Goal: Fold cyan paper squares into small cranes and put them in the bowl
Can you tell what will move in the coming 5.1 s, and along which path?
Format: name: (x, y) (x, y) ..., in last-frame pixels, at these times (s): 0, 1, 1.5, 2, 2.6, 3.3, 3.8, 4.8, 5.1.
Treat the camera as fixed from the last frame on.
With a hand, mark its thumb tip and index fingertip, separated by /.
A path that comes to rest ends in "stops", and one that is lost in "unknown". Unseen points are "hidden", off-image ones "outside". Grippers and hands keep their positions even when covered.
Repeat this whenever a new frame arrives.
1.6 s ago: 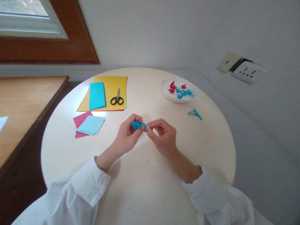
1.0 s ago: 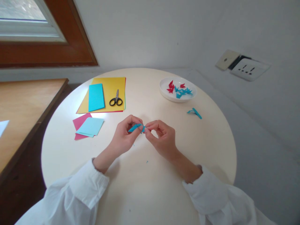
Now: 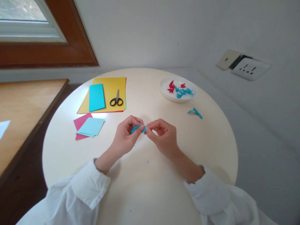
partly folded cyan paper crane: (138, 128) (140, 127) (140, 126) (139, 126) (138, 126) (138, 125) (144, 122) stops
left hand: (146, 126)/(140, 128) (144, 125)/(138, 126) (144, 123)/(136, 125) (146, 123)/(136, 124) (143, 123)/(136, 124) (143, 124)/(137, 123) (141, 122)/(139, 119) (146, 125)/(137, 120) (144, 126)/(137, 120)
right hand: (145, 130)/(148, 131) (145, 128)/(151, 127) (147, 124)/(152, 122) (146, 125)/(151, 122) (146, 125)/(150, 122) (144, 126)/(147, 125) (148, 123)/(149, 125) (146, 125)/(143, 125) (147, 125)/(141, 125)

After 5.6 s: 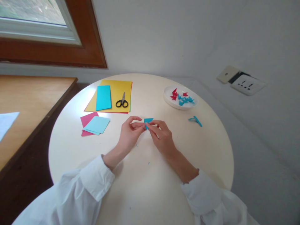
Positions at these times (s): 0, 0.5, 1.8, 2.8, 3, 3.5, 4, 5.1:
partly folded cyan paper crane: (148, 121) (148, 120) (149, 126) (148, 127) (148, 126) (150, 124) (150, 125) (151, 128)
left hand: (149, 126)/(141, 121) (147, 127)/(140, 120) (143, 129)/(147, 122) (148, 125)/(146, 126) (148, 124)/(146, 123) (150, 129)/(147, 124) (148, 125)/(146, 126) (150, 127)/(149, 128)
right hand: (150, 128)/(142, 124) (151, 129)/(141, 124) (150, 127)/(150, 127) (149, 127)/(152, 129) (150, 126)/(154, 126) (154, 123)/(156, 123) (150, 126)/(154, 120) (150, 126)/(150, 126)

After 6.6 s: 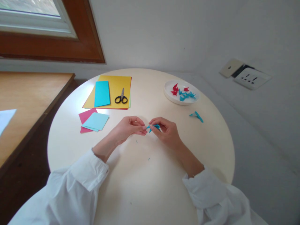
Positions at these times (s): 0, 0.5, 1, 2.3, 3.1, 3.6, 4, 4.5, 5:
left hand: (150, 129)/(144, 127) (150, 129)/(144, 127) (152, 130)/(148, 135) (150, 129)/(148, 134) (148, 126)/(148, 133) (148, 126)/(149, 135) (148, 127)/(148, 135) (148, 129)/(148, 135) (146, 126)/(144, 131)

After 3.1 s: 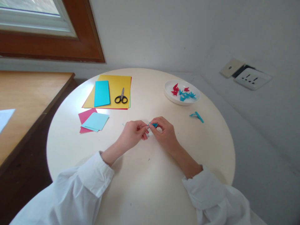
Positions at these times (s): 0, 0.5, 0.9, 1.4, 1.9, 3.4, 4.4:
partly folded cyan paper crane: (153, 126) (152, 127) (154, 126) (154, 126) (147, 126) (142, 124) (143, 124)
left hand: (148, 127)/(148, 133) (148, 126)/(149, 135) (148, 128)/(148, 135) (148, 129)/(149, 135) (146, 126)/(144, 131) (148, 123)/(147, 124) (147, 123)/(144, 126)

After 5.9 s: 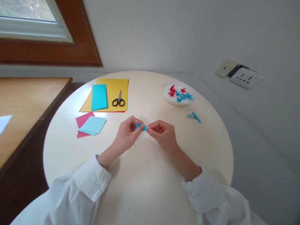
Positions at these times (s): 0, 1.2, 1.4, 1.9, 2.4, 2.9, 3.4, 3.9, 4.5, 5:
partly folded cyan paper crane: (141, 126) (141, 126) (141, 126) (147, 123) stops
left hand: (145, 126)/(141, 127) (144, 124)/(139, 124) (145, 126)/(140, 125) (143, 125)/(144, 126) (146, 125)/(144, 127) (149, 129)/(145, 130) (150, 129)/(144, 125) (148, 127)/(142, 123) (147, 127)/(142, 121) (143, 130)/(142, 119)
right hand: (146, 129)/(151, 131) (147, 127)/(148, 130) (145, 127)/(147, 130) (148, 125)/(149, 127) (148, 125)/(149, 126) (150, 125)/(150, 125) (150, 126)/(147, 127) (149, 126)/(142, 125) (149, 126)/(141, 125) (151, 123)/(151, 123)

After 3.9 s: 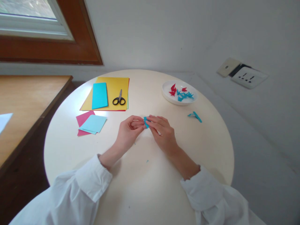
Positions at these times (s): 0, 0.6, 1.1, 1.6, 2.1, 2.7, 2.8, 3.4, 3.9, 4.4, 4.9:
partly folded cyan paper crane: (146, 122) (147, 120) (148, 122) (146, 122) (147, 123) (147, 124) (148, 123) (153, 126) stops
left hand: (149, 126)/(143, 122) (148, 126)/(143, 120) (143, 129)/(143, 118) (145, 124)/(141, 118) (147, 129)/(144, 117) (145, 124)/(144, 126) (146, 124)/(145, 126) (146, 125)/(145, 127) (148, 125)/(146, 126) (147, 125)/(145, 128) (148, 128)/(146, 130)
right hand: (149, 125)/(143, 124) (149, 125)/(142, 124) (152, 122)/(152, 123) (149, 124)/(150, 122) (150, 123)/(153, 118) (149, 123)/(152, 118) (147, 124)/(152, 119) (147, 128)/(150, 125) stops

